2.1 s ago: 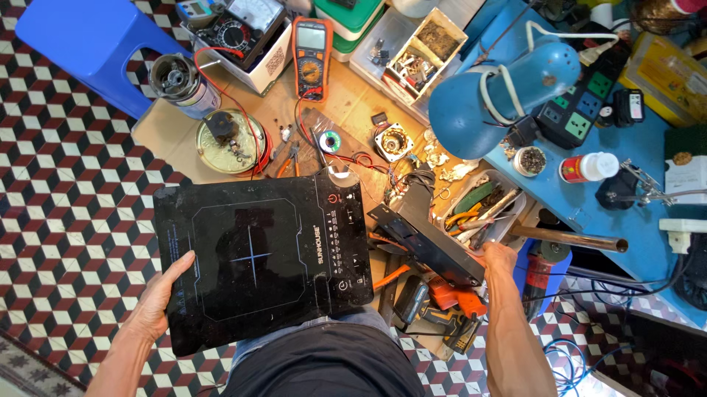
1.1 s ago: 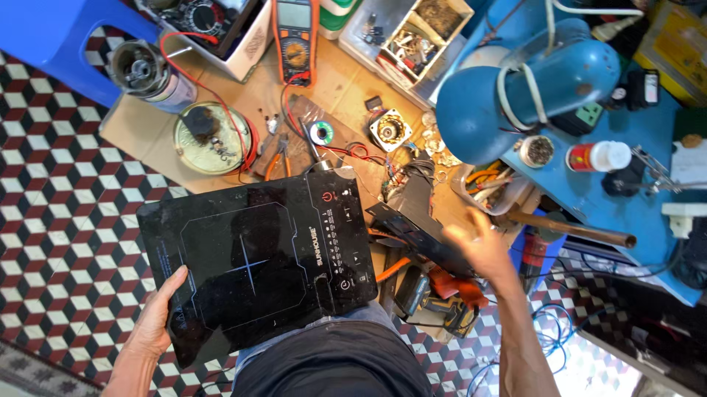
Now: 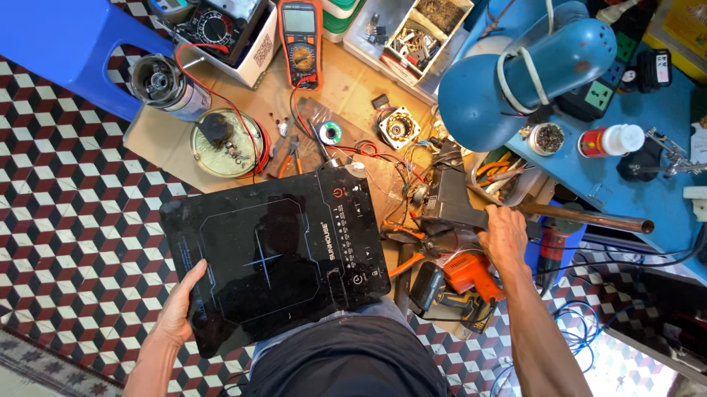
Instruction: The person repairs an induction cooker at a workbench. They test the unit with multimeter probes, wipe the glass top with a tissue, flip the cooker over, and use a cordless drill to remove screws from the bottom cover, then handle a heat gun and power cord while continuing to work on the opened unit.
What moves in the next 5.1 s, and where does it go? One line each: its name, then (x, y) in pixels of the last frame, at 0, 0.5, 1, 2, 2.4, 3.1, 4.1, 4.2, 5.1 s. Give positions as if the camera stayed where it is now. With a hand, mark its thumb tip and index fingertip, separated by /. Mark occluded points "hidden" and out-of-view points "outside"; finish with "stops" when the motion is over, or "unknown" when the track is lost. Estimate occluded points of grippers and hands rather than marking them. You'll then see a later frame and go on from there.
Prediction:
black induction cooker: (274, 258) (271, 254) (254, 245) (246, 217) (254, 226) (283, 244) (337, 186) (342, 181) (354, 184)
thin orange-handled tool: (405, 265) (405, 265) (407, 262) (434, 259) stops
left hand: (203, 265)/(220, 267) (198, 258)/(213, 259) (178, 238)/(195, 240) (176, 199)/(190, 200) (182, 204)/(201, 211) (207, 211)/(220, 218) (279, 144)/(277, 144) (284, 140)/(284, 142) (297, 144)/(273, 131)
right hand: (482, 235)/(486, 209) (426, 235)/(427, 227) (392, 260)/(387, 273) (482, 281)/(486, 285) (473, 314)/(481, 326) (379, 265)/(365, 273) (419, 224)/(401, 234) (421, 221)/(403, 232) (424, 221)/(415, 225)

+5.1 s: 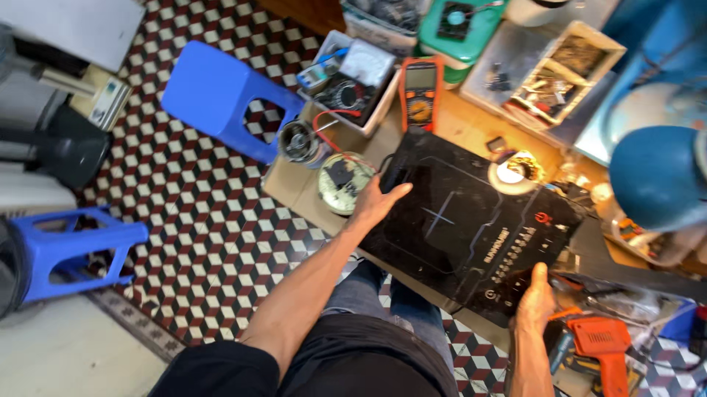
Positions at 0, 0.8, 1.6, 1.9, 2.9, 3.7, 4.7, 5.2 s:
cylindrical motor housing: (303, 143) (303, 143) (303, 143) (304, 143) (304, 122) stops
black power cord: hidden (347, 221) (347, 221) (347, 221) (353, 233) (350, 234) (333, 239) (335, 241)
left hand: (408, 187)/(381, 172) (327, 183)/(328, 182) (322, 193)/(300, 183) (324, 172)/(286, 124) (345, 201)/(340, 193) (336, 206)/(339, 196) (333, 205)/(340, 194) (325, 207)/(329, 195)
right hand: (541, 268)/(527, 269) (518, 310)/(540, 313) (454, 241)/(468, 227) (418, 229)/(425, 219) (345, 245)/(350, 245) (352, 243)/(348, 246) (359, 245)/(353, 245) (360, 246)/(354, 244)

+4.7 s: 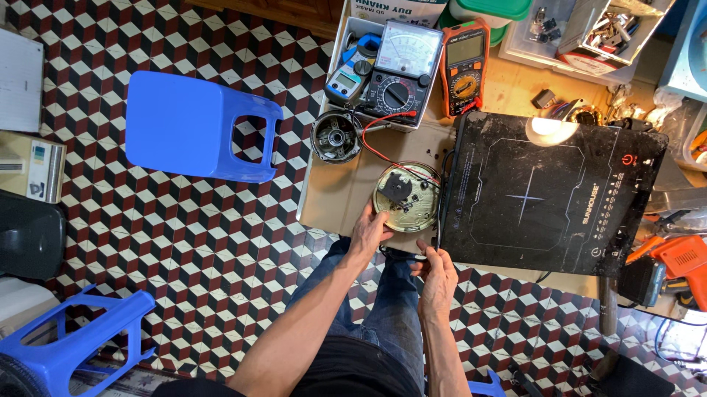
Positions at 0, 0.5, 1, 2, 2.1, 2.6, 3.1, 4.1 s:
round gold tin lid: (407, 198) (401, 205) (337, 212) (343, 199) stops
round red tin of small parts: hidden (408, 183) (408, 183) (410, 196) (409, 197) (411, 203) stops
black plastic motor cap: (397, 189) (388, 194) (325, 202) (333, 186) (333, 186) (333, 186) (335, 187) (335, 135)
left hand: (382, 213)/(379, 197) (372, 217)/(367, 202) (313, 226)/(308, 212) (386, 207)/(380, 192) (387, 207)/(380, 193) (394, 220)/(384, 208) (347, 196)/(322, 179) (323, 204)/(308, 202)

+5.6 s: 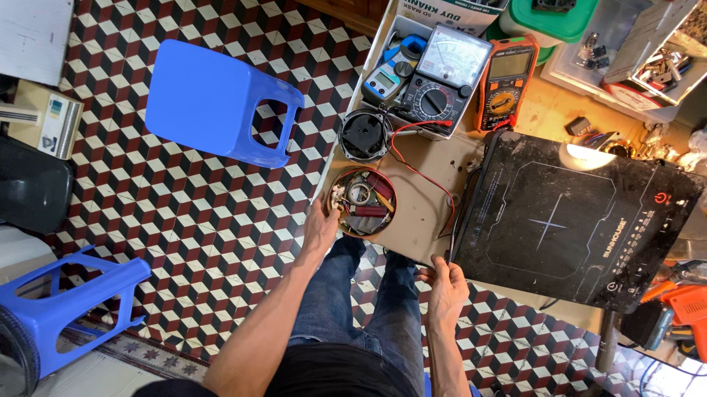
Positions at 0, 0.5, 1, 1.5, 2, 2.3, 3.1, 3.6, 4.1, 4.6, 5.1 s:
black induction cooker: (569, 224) (569, 224) (569, 224) (569, 224) (569, 224) (569, 224) (569, 224) (569, 224) (569, 224) (560, 230) (544, 230)
round red tin of small parts: (361, 202) (408, 180) (414, 172) stops
small white ring: hidden hidden hidden hidden (366, 196) (340, 157) (357, 141) (362, 132) stops
black power cord: (433, 265) (437, 269) (443, 274) (458, 264) (451, 268) (443, 278) (433, 276) (429, 271) (420, 232) (403, 258) (403, 258)
left hand: (335, 208)/(321, 191) (387, 198)/(374, 189) (425, 225)/(427, 213) (451, 204)/(448, 189) (362, 200)/(360, 201) (337, 155)/(332, 156) (351, 144)/(349, 136) (335, 140)/(335, 125) (396, 244)/(392, 223) (450, 233)/(442, 216) (419, 216)/(410, 214)
right hand: (440, 258)/(433, 263) (452, 264)/(440, 261) (457, 268)/(443, 271) (452, 271)/(442, 279) (446, 263)/(440, 275) (449, 263)/(440, 271) (451, 261)/(443, 268) (440, 257)/(429, 263) (417, 235)/(410, 235) (539, 333)/(529, 323) outside/(704, 300)

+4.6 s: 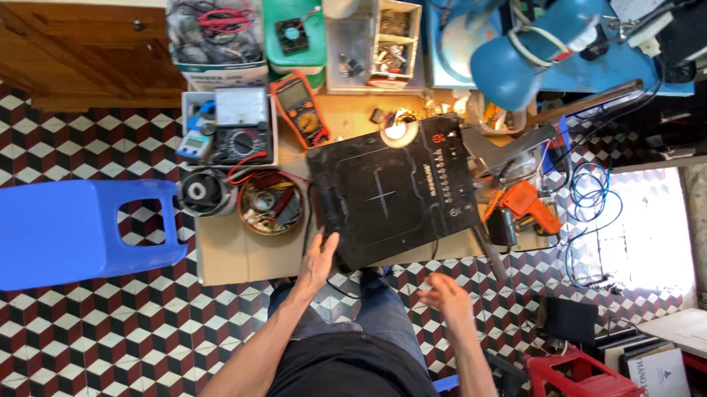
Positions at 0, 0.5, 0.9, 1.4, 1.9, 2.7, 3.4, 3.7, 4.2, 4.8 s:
black induction cooker: (394, 193) (388, 198) (386, 206) (411, 209) (418, 279) (412, 258) (412, 255) stops
metal rotor with shaft: hidden hidden hidden hidden (378, 186) (378, 186) (371, 185) (387, 181) (356, 128) (354, 131)
left hand: (333, 237)/(326, 227) (303, 237)/(301, 239) (286, 232)/(280, 247) (305, 238)/(306, 254) (288, 311)/(297, 319) (353, 287)/(342, 299) (363, 287)/(356, 300) (366, 288)/(357, 298) (359, 283)/(352, 300) (344, 271)/(333, 280)
right hand: (437, 278)/(432, 275) (538, 193)/(529, 193) (462, 206)/(454, 205) (464, 198)/(446, 205) (492, 266)/(477, 269) (477, 226)/(469, 236) (377, 199)/(382, 177) (395, 194)/(390, 169) (363, 138)/(369, 116) (478, 232)/(462, 247)

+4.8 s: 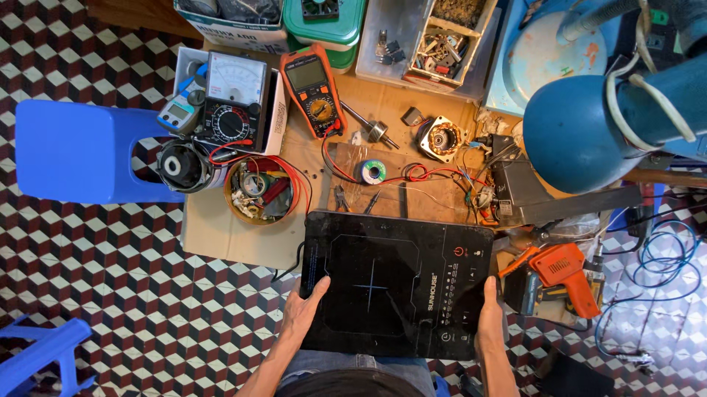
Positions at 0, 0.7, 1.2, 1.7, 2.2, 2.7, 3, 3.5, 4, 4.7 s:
black induction cooker: (395, 287) (374, 217) (377, 215) (381, 220) (393, 219) (393, 218) (393, 215) (393, 214) (392, 218) (385, 223)
crumpled white tissue: hidden hidden hidden hidden hidden hidden hidden hidden (532, 199) (470, 183)
left hand: (324, 280)/(315, 280) (315, 202)/(305, 200) (313, 194)/(299, 199) (318, 201)/(306, 198) (325, 204)/(314, 213) (329, 207)/(314, 209) (329, 204)/(314, 201) (327, 203)/(316, 203) (326, 205)/(318, 213) (329, 212)/(315, 202)
right hand: (492, 281)/(470, 286) (475, 215)/(466, 218) (480, 227)/(471, 221) (514, 189)/(521, 180) (517, 114)/(525, 105) (540, 103)/(540, 104) (550, 121)/(548, 113) (540, 110)/(543, 97) (551, 191)/(562, 180) (480, 180)/(496, 164)

